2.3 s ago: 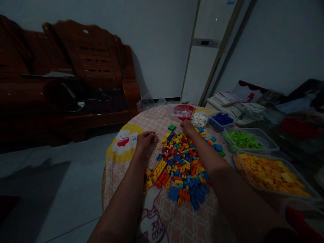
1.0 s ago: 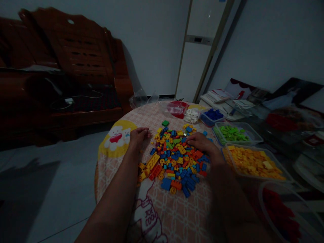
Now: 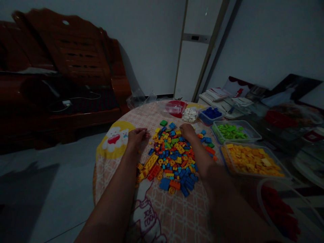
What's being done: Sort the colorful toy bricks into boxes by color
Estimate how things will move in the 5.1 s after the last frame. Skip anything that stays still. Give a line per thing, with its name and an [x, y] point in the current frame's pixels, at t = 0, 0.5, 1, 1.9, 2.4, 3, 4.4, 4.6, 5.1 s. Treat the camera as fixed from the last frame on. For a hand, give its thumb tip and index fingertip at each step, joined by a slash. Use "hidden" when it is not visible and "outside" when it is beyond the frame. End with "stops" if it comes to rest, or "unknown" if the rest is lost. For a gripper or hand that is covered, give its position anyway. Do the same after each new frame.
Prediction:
right hand: [183, 130]/[180, 130] [185, 132]/[181, 130] [181, 135]/[179, 136] [185, 140]/[182, 141] [198, 127]/[200, 125] [205, 125]/[205, 123] [215, 124]/[218, 120] [194, 131]/[193, 131] [183, 133]/[180, 131]

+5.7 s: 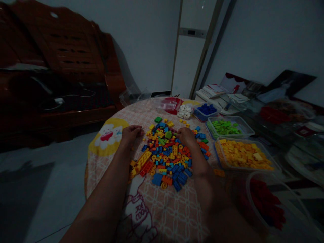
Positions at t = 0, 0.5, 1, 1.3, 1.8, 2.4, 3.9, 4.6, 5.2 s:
right hand: [178, 135]/[177, 136] [203, 120]/[206, 120] [190, 120]/[188, 117] [168, 133]/[163, 133] [170, 133]/[167, 134] [170, 137]/[168, 136] [174, 136]/[169, 137] [168, 139]/[166, 138] [167, 137]/[166, 136]

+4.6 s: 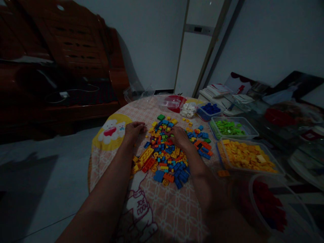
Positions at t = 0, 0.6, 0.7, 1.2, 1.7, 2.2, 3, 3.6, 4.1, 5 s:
right hand: [170, 137]/[168, 136] [170, 135]/[169, 134] [176, 130]/[175, 129] [216, 121]/[215, 116] [168, 135]/[164, 136] [166, 139]/[164, 137] [200, 125]/[199, 123] [188, 125]/[186, 126] [176, 138]/[175, 136] [178, 133]/[176, 135]

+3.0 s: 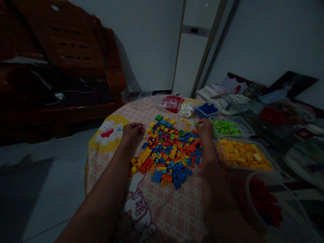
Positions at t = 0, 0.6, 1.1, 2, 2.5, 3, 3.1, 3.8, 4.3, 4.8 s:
small light green brick: [173, 137] [173, 137] [172, 136] hidden hidden [218, 122] hidden hidden hidden hidden
right hand: [197, 125]/[197, 123] [186, 126]/[184, 126] [174, 138]/[173, 136] [176, 133]/[174, 135] [183, 127]/[181, 129] [214, 121]/[212, 117] [199, 121]/[196, 118] [171, 138]/[171, 139] [180, 128]/[179, 129] [218, 120]/[220, 116]

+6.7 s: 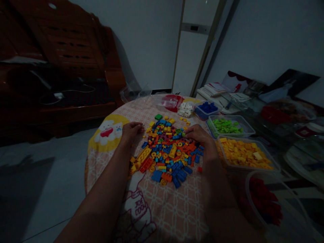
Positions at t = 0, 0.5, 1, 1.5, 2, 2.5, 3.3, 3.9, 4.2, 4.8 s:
light green brick with hole: [179, 132] [217, 121] hidden hidden hidden hidden hidden hidden hidden hidden
right hand: [186, 137]/[184, 136] [216, 118]/[214, 118] [170, 134]/[167, 131] [179, 135]/[174, 134] [189, 130]/[185, 129] [181, 134]/[182, 135] [187, 136]/[186, 139] [218, 119]/[222, 114] [182, 135]/[179, 135] [180, 143]/[179, 144]

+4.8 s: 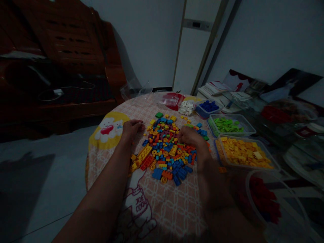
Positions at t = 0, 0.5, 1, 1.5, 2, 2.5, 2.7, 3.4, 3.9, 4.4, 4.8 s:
small light green brick: hidden hidden hidden [183, 129] [216, 122] hidden hidden hidden hidden hidden hidden
right hand: [181, 142]/[179, 142] [180, 139]/[179, 140] [178, 143]/[178, 142] [182, 126]/[186, 132] [219, 119]/[224, 114] [175, 139]/[170, 140] [173, 140]/[168, 139] [166, 134]/[166, 134] [171, 130]/[172, 134] [218, 119]/[220, 115] [200, 119]/[203, 111]

